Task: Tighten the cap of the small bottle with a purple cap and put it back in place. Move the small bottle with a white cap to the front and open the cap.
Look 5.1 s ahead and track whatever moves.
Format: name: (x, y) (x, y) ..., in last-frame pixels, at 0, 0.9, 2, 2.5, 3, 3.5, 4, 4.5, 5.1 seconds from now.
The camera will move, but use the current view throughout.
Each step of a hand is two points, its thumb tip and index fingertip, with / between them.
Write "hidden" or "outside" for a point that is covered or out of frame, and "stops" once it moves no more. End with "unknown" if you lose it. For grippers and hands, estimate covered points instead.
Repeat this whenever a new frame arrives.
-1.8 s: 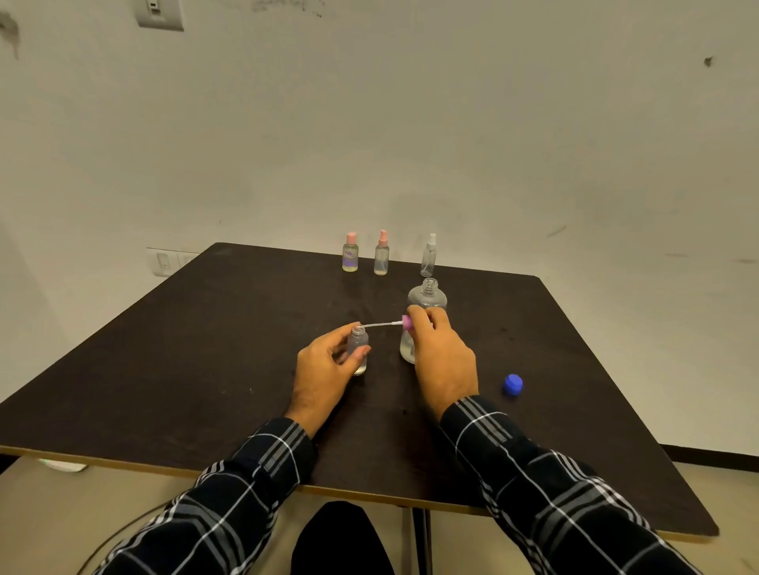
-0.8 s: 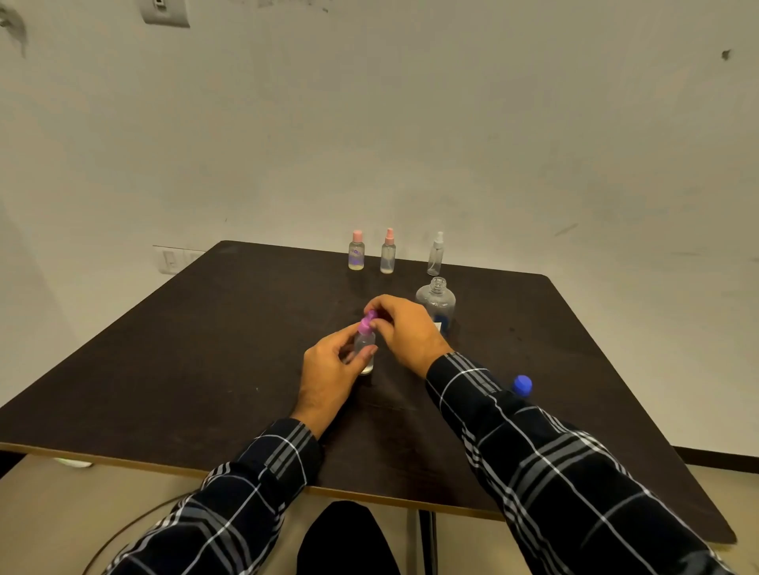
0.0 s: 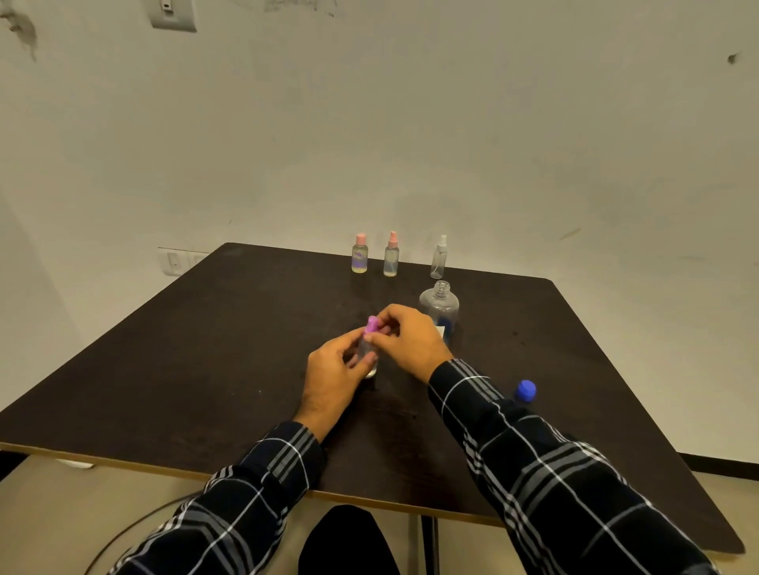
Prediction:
small clear bottle with purple top: (368, 354) (370, 354) (419, 284) (423, 260) stops
purple spray cap: (371, 326) (373, 326) (422, 263) (423, 244) stops
small clear bottle with white top: (439, 264) (439, 264) (439, 264) (439, 264) (439, 264) (439, 259) (438, 272) (387, 331) (375, 348)
white spray cap: (442, 243) (442, 243) (442, 243) (442, 243) (442, 243) (441, 242) (439, 256) (388, 308) (375, 324)
left hand: (374, 356)/(370, 326) (375, 356)/(374, 329) (429, 280)/(419, 270) (423, 258)/(418, 248) (448, 261)/(450, 239) (447, 268)/(448, 258) (442, 287)/(447, 277) (396, 345)/(401, 335) (388, 360)/(368, 333)
right hand: (367, 336)/(373, 329) (361, 334)/(374, 332) (471, 318)/(497, 308) (470, 318)/(496, 307) (469, 316)/(495, 307) (469, 318)/(495, 308) (469, 319)/(495, 309) (451, 340)/(477, 317) (448, 353)/(476, 333)

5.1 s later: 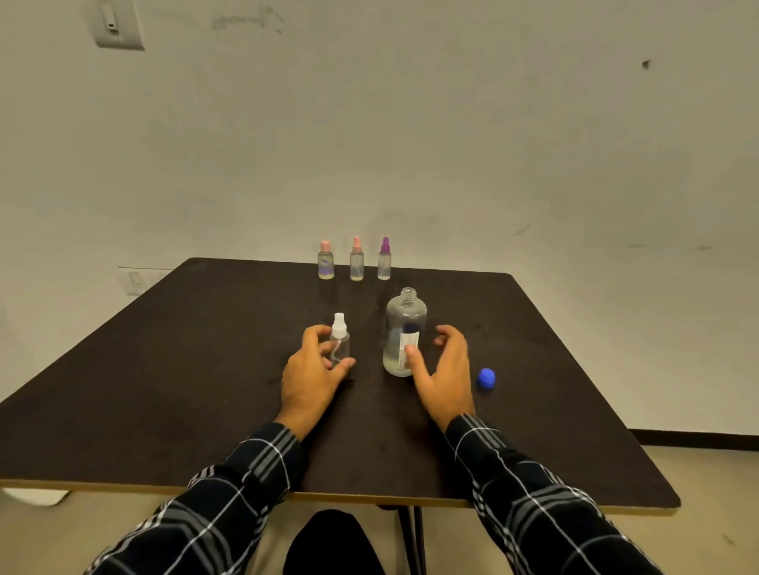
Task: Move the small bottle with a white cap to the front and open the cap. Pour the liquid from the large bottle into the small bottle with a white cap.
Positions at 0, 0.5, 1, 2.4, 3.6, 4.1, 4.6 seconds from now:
white spray cap: (339, 326) (340, 325) (341, 325) (341, 321) (357, 377) (370, 374) (370, 374)
large clear labelled bottle: (404, 333) (404, 333) (404, 333) (404, 333) (404, 333) (404, 333) (403, 317)
right hand: (409, 348)/(435, 328) (327, 329)/(345, 327) (326, 334)/(354, 321) (340, 323)/(342, 313) (364, 366)/(362, 363) (396, 334)/(437, 304) (390, 341)/(407, 298)

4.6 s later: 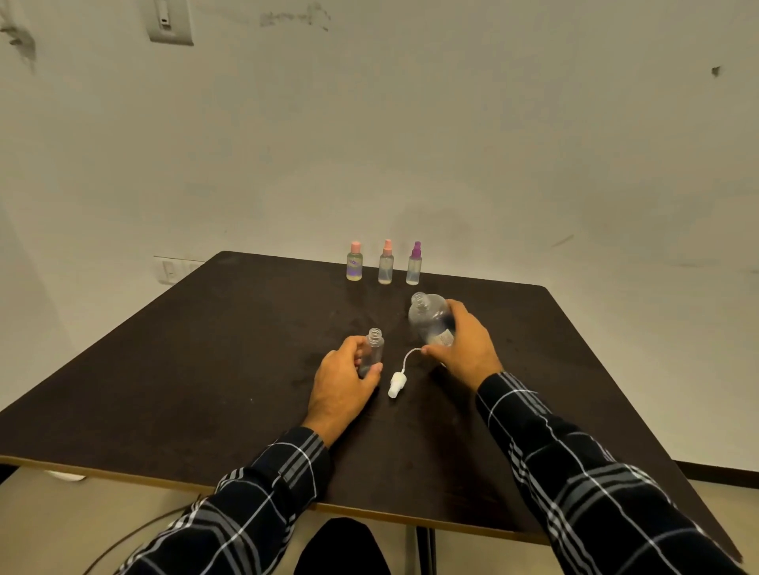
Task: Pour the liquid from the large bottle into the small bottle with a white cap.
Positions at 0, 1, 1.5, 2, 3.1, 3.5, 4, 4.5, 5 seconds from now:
large clear labelled bottle: (435, 327) (423, 333) (425, 325) (426, 322) (427, 316) stops
right hand: (420, 351)/(439, 307) (421, 351)/(420, 307) (427, 338)/(419, 297) (432, 336)/(419, 294) (431, 330)/(416, 289) stops

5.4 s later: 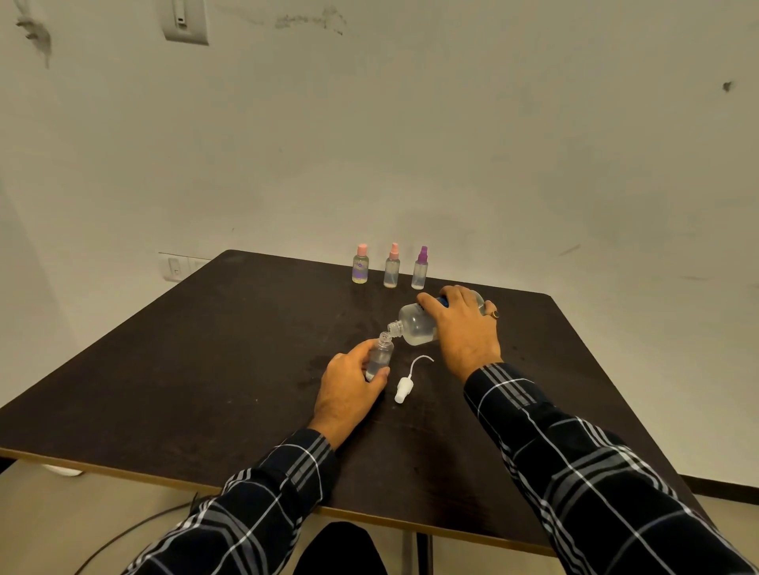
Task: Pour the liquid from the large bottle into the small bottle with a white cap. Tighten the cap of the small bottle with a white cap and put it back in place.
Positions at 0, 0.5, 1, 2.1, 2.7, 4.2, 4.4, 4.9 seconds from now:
small clear bottle with white top: (379, 357) (379, 356) (380, 356) (379, 356) (378, 355) (366, 350) stops
white spray cap: (403, 389) (403, 389) (403, 389) (403, 389) (403, 389) (432, 322) (429, 315) (409, 309)
large clear labelled bottle: (434, 319) (434, 319) (433, 319) (434, 319) (445, 336) (463, 326) stops
left hand: (387, 370)/(383, 341) (386, 370)/(382, 341) (387, 370)/(382, 340) (387, 370)/(382, 341) (387, 369)/(378, 346) (373, 360)/(362, 337) stops
right hand: (441, 336)/(423, 292) (440, 336)/(423, 291) (440, 337)/(423, 293) (440, 340)/(424, 293) (421, 351)/(450, 315) (439, 326)/(435, 308) (439, 317)/(433, 302) (415, 313)/(412, 295)

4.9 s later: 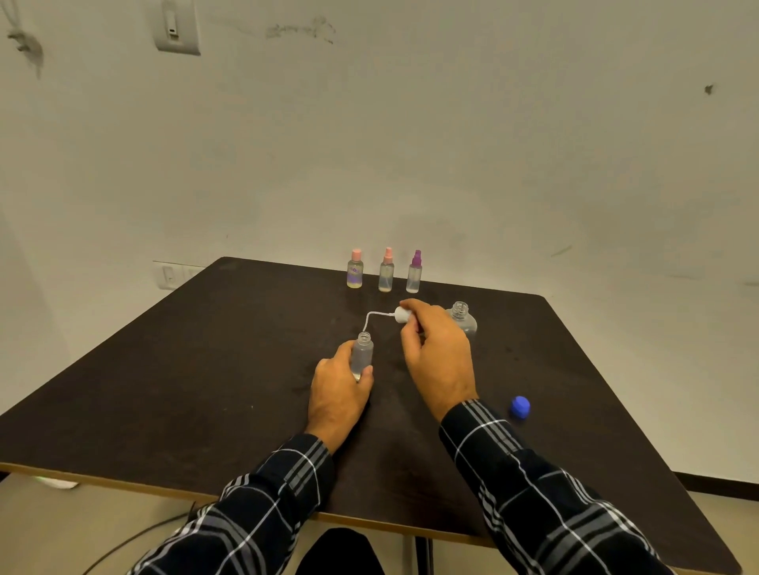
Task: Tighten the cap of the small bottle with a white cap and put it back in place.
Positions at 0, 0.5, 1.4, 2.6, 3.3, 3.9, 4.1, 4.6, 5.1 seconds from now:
small clear bottle with white top: (362, 356) (362, 355) (362, 356) (361, 360) (364, 361) (365, 359) (365, 359) (369, 360) (379, 356)
white spray cap: (403, 314) (379, 329) (367, 327) (368, 332) (369, 334) (370, 334) (370, 334) (371, 334) (382, 331)
left hand: (369, 365)/(356, 341) (372, 365)/(359, 340) (369, 366)/(359, 339) (369, 366)/(361, 348) (371, 365)/(363, 344) (373, 363)/(368, 342) (372, 365)/(365, 342) (375, 367)/(367, 342) (382, 366)/(377, 349)
right hand: (409, 318)/(405, 300) (380, 324)/(376, 314) (357, 331)/(366, 326) (349, 337)/(376, 344) (359, 346)/(367, 325) (365, 344)/(360, 330) (361, 344)/(366, 335) (437, 358)/(479, 352) (444, 364)/(481, 343)

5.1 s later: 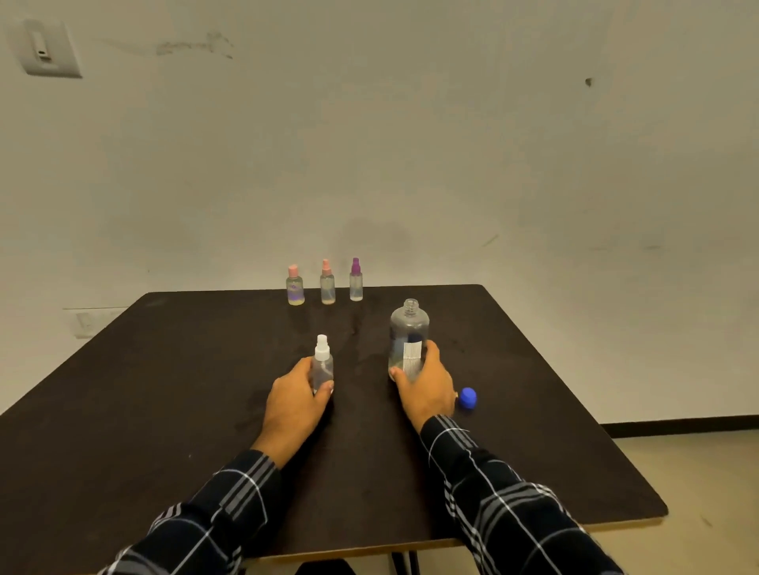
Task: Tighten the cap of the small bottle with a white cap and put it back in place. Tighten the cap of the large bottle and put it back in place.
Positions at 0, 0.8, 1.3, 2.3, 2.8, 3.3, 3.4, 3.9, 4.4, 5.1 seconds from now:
small clear bottle with white top: (323, 373) (382, 296) (383, 283) stops
white spray cap: (323, 347) (382, 277) (382, 266) stops
large clear labelled bottle: (408, 341) (418, 326) (416, 323) (396, 343) (384, 358) stops
blue screw cap: (467, 397) (467, 397) (467, 397) (465, 393) (464, 392) (384, 312) stops
left hand: (329, 383)/(322, 365) (385, 305)/(378, 300) (387, 289)/(374, 284) (407, 349)/(393, 318) (396, 363)/(377, 333) stops
right hand: (391, 369)/(424, 341) (401, 348)/(433, 335) (401, 345)/(433, 332) (418, 373)/(425, 352) (460, 398)/(466, 389) (388, 321)/(379, 301) (389, 322)/(380, 303) (378, 320)/(388, 307) (374, 320)/(394, 323) (380, 316)/(387, 302)

